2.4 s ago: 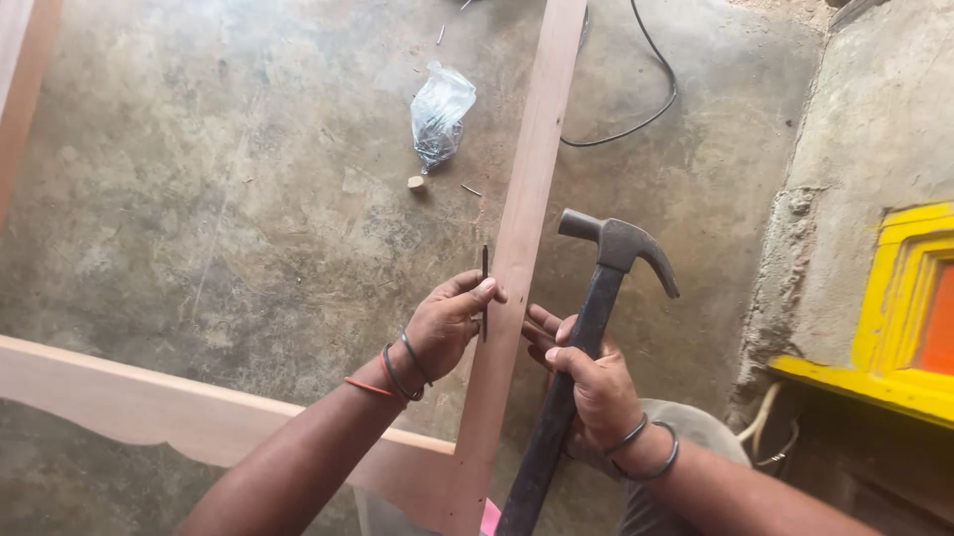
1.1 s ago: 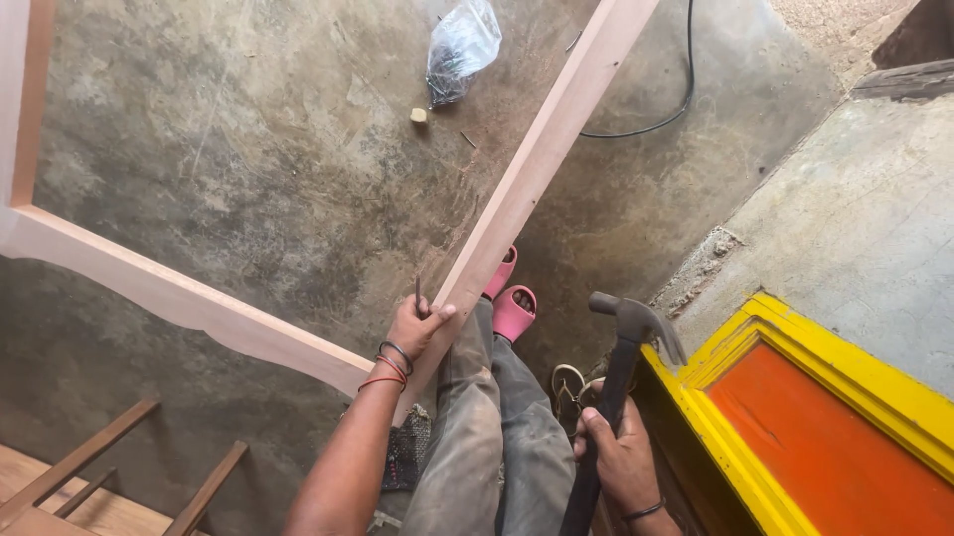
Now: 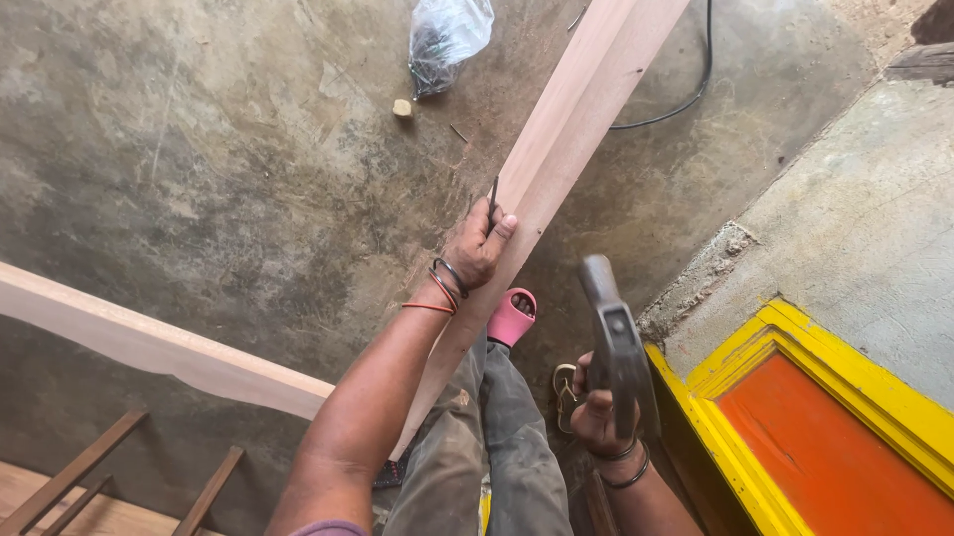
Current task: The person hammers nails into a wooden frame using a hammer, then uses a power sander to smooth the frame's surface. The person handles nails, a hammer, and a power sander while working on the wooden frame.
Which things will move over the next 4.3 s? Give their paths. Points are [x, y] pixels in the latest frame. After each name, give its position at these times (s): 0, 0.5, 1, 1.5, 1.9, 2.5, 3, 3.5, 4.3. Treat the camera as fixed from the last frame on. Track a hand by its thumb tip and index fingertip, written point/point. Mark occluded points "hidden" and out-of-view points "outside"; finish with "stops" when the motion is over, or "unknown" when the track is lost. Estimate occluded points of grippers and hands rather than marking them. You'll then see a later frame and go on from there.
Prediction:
claw hammer with black handle: [617, 357] [612, 381] [547, 344] [558, 332] [555, 292] [556, 336] [559, 333] [556, 321] [583, 285]
right hand: [596, 391]/[584, 364] [591, 399]/[585, 373] [575, 374]/[570, 355] [581, 369]/[586, 347] [568, 340]/[578, 331] [581, 362]/[579, 346] [584, 367]/[587, 348] [574, 366]/[577, 346] [551, 316]/[558, 301]

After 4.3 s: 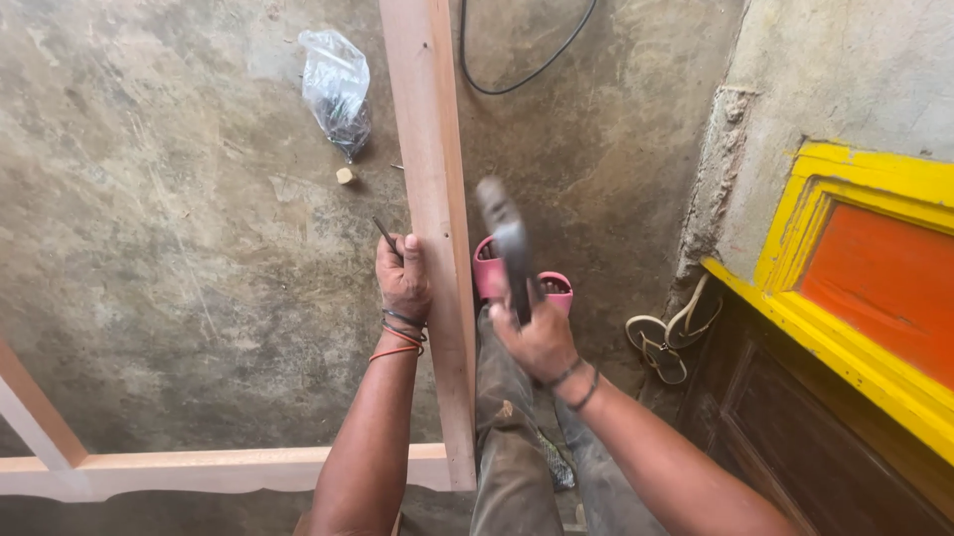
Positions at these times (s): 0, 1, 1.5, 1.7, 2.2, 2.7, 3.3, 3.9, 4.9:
claw hammer with black handle: [514, 268] [506, 241] [614, 318] [604, 335] [578, 340] [565, 340] [527, 364] [562, 349] [552, 341]
thin metal nail punch: [389, 240] [388, 245] [410, 263] [421, 261] [426, 258] [433, 254] [434, 264] [417, 260] [428, 260]
left hand: [413, 241]/[411, 252] [400, 249]/[415, 261] [420, 261]/[412, 248] [429, 258]/[420, 250] [436, 255]/[426, 252] [440, 253]/[430, 250] [439, 264]/[433, 260] [427, 256]/[420, 254] [435, 257]/[428, 254]
right hand: [494, 314]/[500, 295] [490, 291]/[487, 279] [601, 363]/[597, 354] [592, 377]/[590, 366] [571, 386]/[569, 374] [564, 381]/[568, 353] [541, 409]/[543, 383] [567, 414]/[571, 383] [558, 405]/[573, 389]

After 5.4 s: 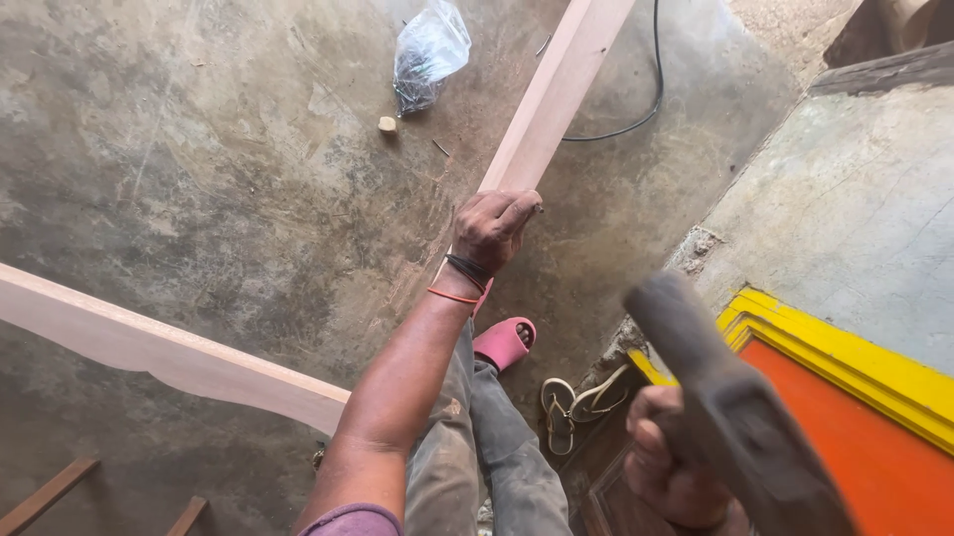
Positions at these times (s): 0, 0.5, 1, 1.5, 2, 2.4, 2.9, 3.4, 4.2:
claw hammer with black handle: [715, 417] [644, 301] [631, 299] [706, 371] [627, 277] [562, 211] [585, 227] [662, 147] [685, 156]
thin metal nail punch: [534, 207] [518, 195] [526, 199] [537, 205] [511, 194] [480, 178] [474, 174] [551, 43] [544, 41]
left hand: [534, 205]/[536, 198] [526, 197]/[526, 191] [531, 201]/[530, 194] [536, 204]/[540, 197] [521, 202]/[521, 196] [472, 183]/[487, 185] [480, 188]/[485, 195] [578, 84]/[551, 69] [578, 75]/[548, 67]
right hand: [638, 416]/[662, 396] [621, 350]/[633, 335] [614, 355]/[626, 349] [639, 400]/[660, 369] [599, 322]/[608, 317] [528, 230]/[538, 208] [548, 249]/[551, 237] [663, 175]/[654, 174] [669, 185]/[664, 179]

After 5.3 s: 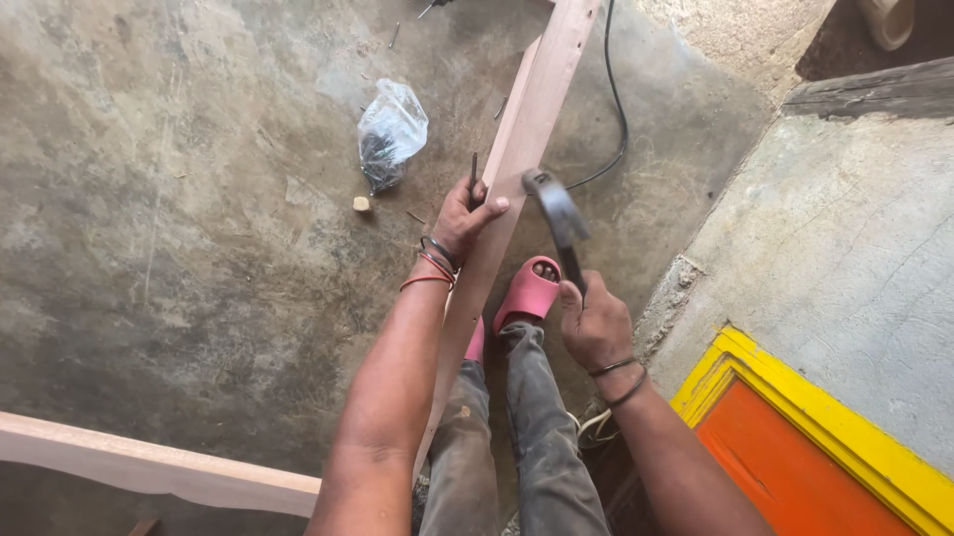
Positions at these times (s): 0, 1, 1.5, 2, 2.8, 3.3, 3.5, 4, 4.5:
claw hammer with black handle: [566, 250] [565, 253] [584, 266] [592, 266] [586, 307] [577, 430] [588, 419] [624, 401] [599, 418]
thin metal nail punch: [473, 179] [468, 178] [474, 179] [472, 177] [470, 175] [480, 145] [509, 133] [434, 162] [527, 177]
left hand: [504, 204]/[479, 202] [503, 206]/[475, 200] [505, 204]/[480, 198] [503, 203]/[478, 197] [506, 199]/[480, 192] [527, 187]/[483, 160] [535, 174]/[510, 138] [446, 170]/[444, 173] [527, 177]/[537, 156]
right hand: [566, 286]/[577, 282] [572, 302]/[581, 283] [580, 315]/[574, 302] [583, 319]/[581, 308] [579, 329]/[581, 332] [559, 451]/[567, 463] [569, 439]/[577, 458] [605, 418]/[611, 437] [580, 437]/[589, 455]

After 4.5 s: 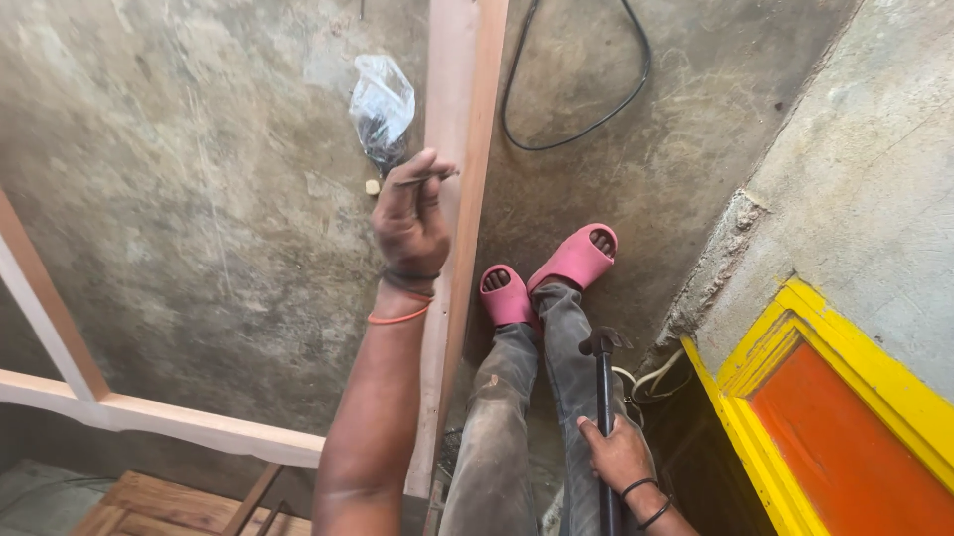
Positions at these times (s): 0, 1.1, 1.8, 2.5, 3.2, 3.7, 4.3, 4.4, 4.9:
claw hammer with black handle: [604, 399] [566, 410] [548, 342] [633, 525] [561, 307] [548, 299] [521, 280] [528, 279] [541, 295]
thin metal nail punch: [425, 177] [436, 183] [451, 195] [454, 192] [431, 182] [448, 185] [452, 184] [441, 176] [443, 181]
left hand: [428, 176]/[429, 153] [444, 180]/[437, 168] [453, 189]/[448, 184] [452, 192]/[448, 184] [438, 180]/[432, 176] [450, 184]/[444, 178] stops
right hand: [580, 420]/[591, 436] [544, 430]/[555, 445] [530, 400]/[544, 378] [529, 481]/[535, 468] [540, 367]/[562, 350] [534, 367]/[559, 342] [523, 333]/[544, 316] [520, 352]/[543, 338] [521, 362]/[542, 344]

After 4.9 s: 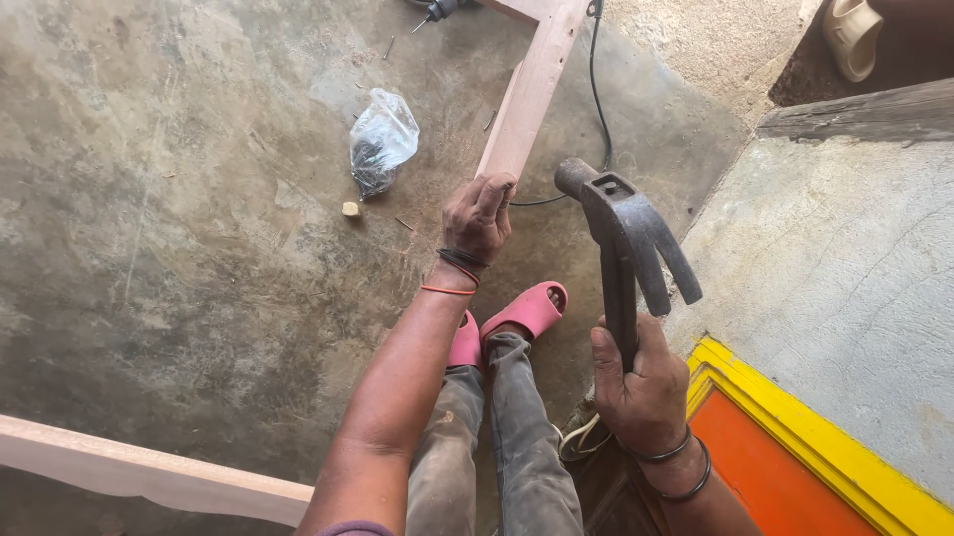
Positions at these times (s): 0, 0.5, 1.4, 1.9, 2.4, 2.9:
claw hammer with black handle: [620, 275] [603, 283] [632, 286] [606, 252] [339, 132] [325, 91]
thin metal nail punch: [507, 188] [523, 195] [452, 175] hidden hidden hidden
left hand: [509, 188]/[511, 180] [517, 193]/[522, 186] [453, 177]/[474, 167] [441, 197]/[444, 213] [380, 200]/[352, 199] [376, 120]/[355, 130]
right hand: [598, 333]/[611, 321] [589, 330]/[605, 312] [610, 316]/[610, 308] [600, 330]/[591, 279] [373, 129]/[387, 125] [483, 17]/outside

